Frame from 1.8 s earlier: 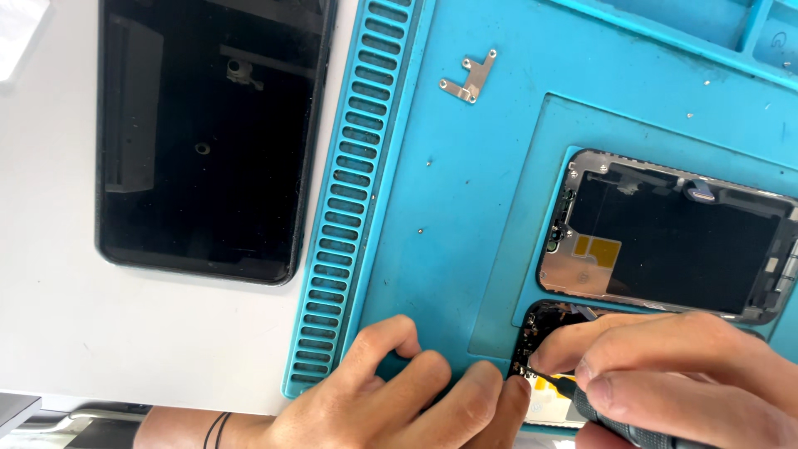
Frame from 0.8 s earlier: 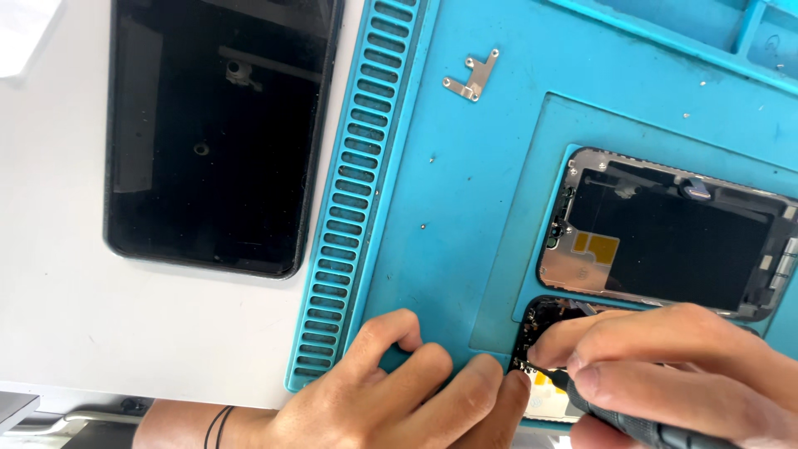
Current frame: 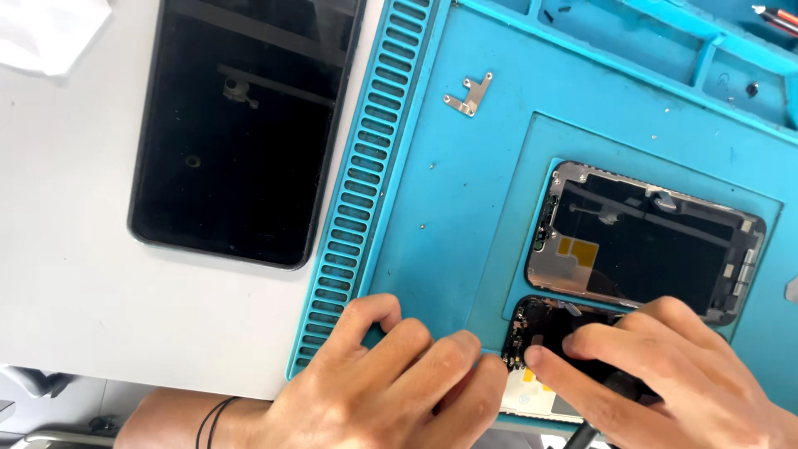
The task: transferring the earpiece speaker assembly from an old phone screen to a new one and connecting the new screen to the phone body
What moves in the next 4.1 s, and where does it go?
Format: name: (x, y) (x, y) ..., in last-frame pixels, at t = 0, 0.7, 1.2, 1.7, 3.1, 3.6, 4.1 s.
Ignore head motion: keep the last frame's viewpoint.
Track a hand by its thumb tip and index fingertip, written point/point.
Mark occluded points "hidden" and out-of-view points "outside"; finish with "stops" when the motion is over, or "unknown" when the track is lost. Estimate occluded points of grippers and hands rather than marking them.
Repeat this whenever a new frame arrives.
gray metal precision screwdriver: (608, 402) (591, 410) (628, 404) (607, 379) (598, 392) outside hidden
small black earpiece speaker assembly: (529, 342) (517, 331) (528, 339) (530, 322) (524, 317) (588, 321) (559, 336)
left hand: (475, 366)/(483, 366) (468, 362)/(481, 366) (477, 362)/(490, 362) (530, 404)/(529, 344) (501, 337)/(494, 342) (530, 358)/(547, 339) (414, 345)/(519, 334)
right hand: (572, 377)/(531, 346) (549, 371)/(524, 348) (579, 352)/(552, 343) (582, 349)/(549, 302) (535, 358)/(540, 313) (659, 387)/(654, 392) unknown

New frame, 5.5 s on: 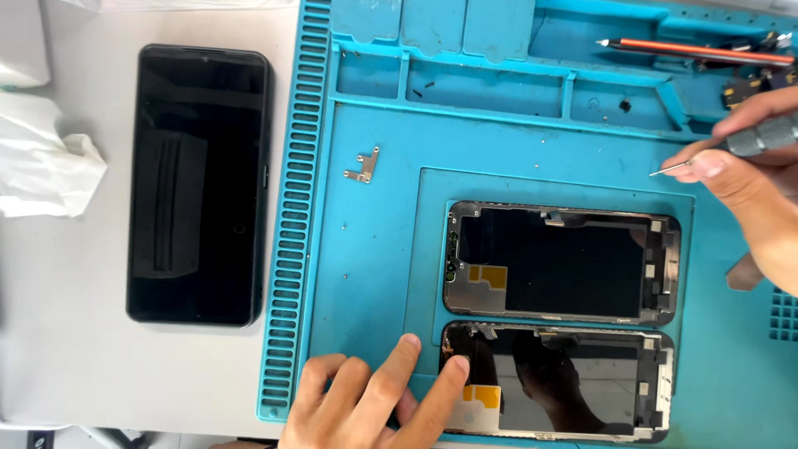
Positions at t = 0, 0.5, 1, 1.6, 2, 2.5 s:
gray metal precision screwdriver: (761, 137) (712, 247) (643, 406) (550, 376) (539, 375) (539, 369)
small black earpiece speaker assembly: (458, 348) (446, 326) (436, 328) (428, 338) (437, 337) (444, 334)
left hand: (381, 390)/(462, 362) (362, 369)/(451, 345) (358, 356)/(438, 342) (372, 359)/(431, 353) (425, 370)/(440, 348) (426, 359)/(443, 351)

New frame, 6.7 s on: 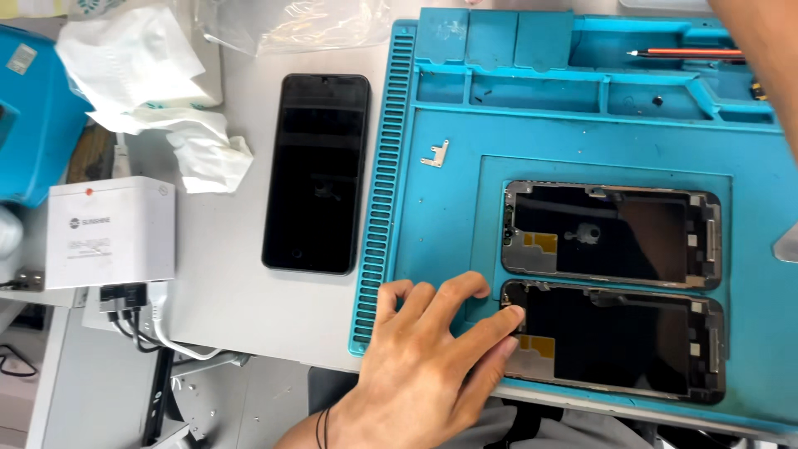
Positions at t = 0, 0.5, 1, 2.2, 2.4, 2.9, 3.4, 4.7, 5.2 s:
black screwdriver with red cap: hidden outside outside outside (736, 59) (723, 70) (706, 75) (657, 297) (663, 325)
left hand: (510, 343)/(519, 315) (512, 345)/(520, 318) (509, 346)/(517, 319) (492, 335)/(516, 313) (496, 332)/(517, 313) (500, 324)/(519, 311) (502, 328)/(523, 316) (503, 334)/(508, 314) (507, 332)/(509, 318)

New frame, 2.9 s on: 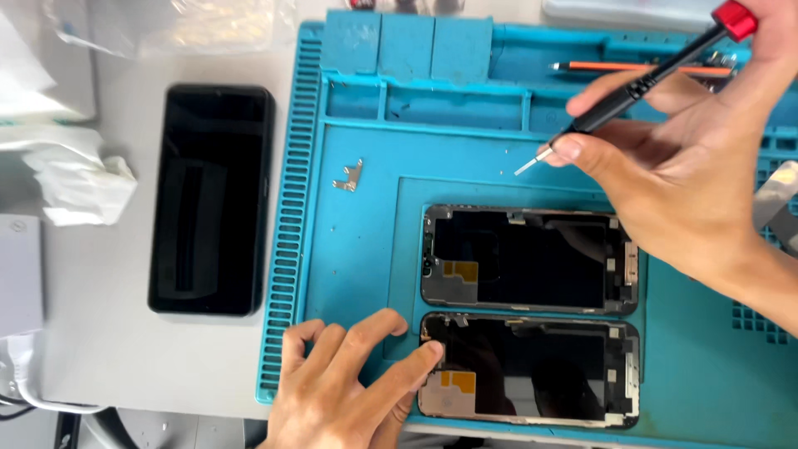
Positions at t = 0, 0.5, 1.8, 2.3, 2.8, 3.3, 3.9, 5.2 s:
black screwdriver with red cap: (630, 94) (613, 98) (568, 332) (573, 362) (554, 359) (542, 355) (519, 365) outside
small black earpiece speaker assembly: (433, 334) (434, 334) (420, 337) (421, 340) (417, 350) (420, 357) (419, 366) (412, 358)
left hand: (413, 363)/(434, 347) (417, 366)/(438, 352) (416, 375)/(419, 355) (419, 374)/(419, 359) (418, 380)/(421, 366) (413, 391)/(423, 372) (375, 386)/(421, 378) (381, 381)/(418, 365)
right hand: (566, 135)/(718, 4) (545, 140)/(696, 3) (524, 346)/(518, 355) (526, 365)/(496, 382) (524, 352)/(600, 369) (500, 381)/(489, 361) (465, 399)/(462, 368) (438, 437)/outside

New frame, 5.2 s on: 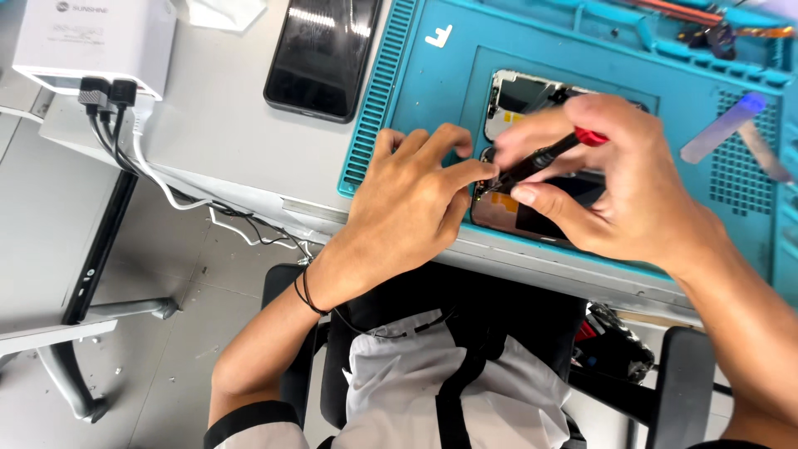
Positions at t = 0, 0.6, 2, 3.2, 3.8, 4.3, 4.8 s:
black screwdriver with red cap: (539, 161) (525, 166) outside hidden hidden hidden hidden
right hand: (520, 185)/(554, 100) (506, 205)/(530, 139) outside outside outside outside outside

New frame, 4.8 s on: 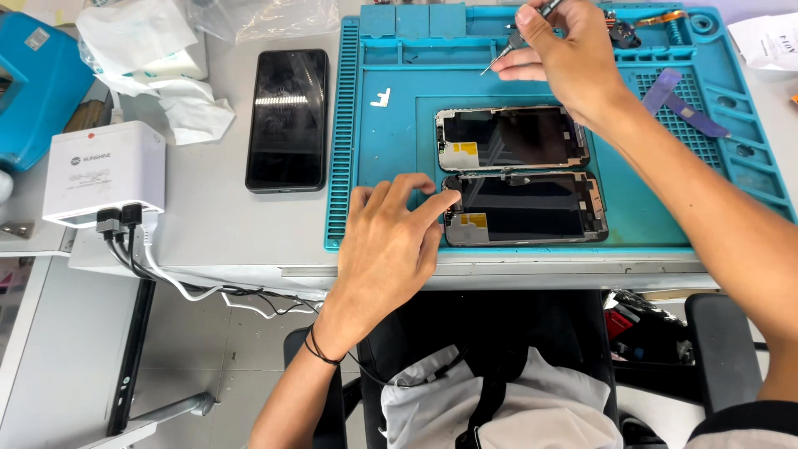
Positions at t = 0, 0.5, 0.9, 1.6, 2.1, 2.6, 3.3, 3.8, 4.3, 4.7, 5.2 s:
gray metal precision screwdriver: (524, 34) (468, 115) (473, 118) (480, 132) (480, 134) (481, 132) (480, 90) (492, 91) (501, 73) (502, 76) (502, 88)
left hand: (424, 221)/(452, 197) (441, 200)/(433, 182) (437, 195)/(431, 191) (440, 197)/(429, 197) (439, 197)/(431, 197) (447, 199)/(428, 186) (410, 215)/(447, 187) (421, 205)/(450, 184) (425, 208)/(456, 179) (424, 212)/(446, 159) (428, 190)/(449, 170)
right hand: (521, 9)/(521, 23) (471, 103)/(457, 108) (471, 118)/(457, 115) (477, 139)/(462, 126) (479, 140)/(463, 129) (477, 139)/(464, 126) (476, 105)/(488, 32) (476, 130)/(501, 43) (476, 107)/(505, 31) (480, 101)/(507, 32) (491, 120)/(514, 40)

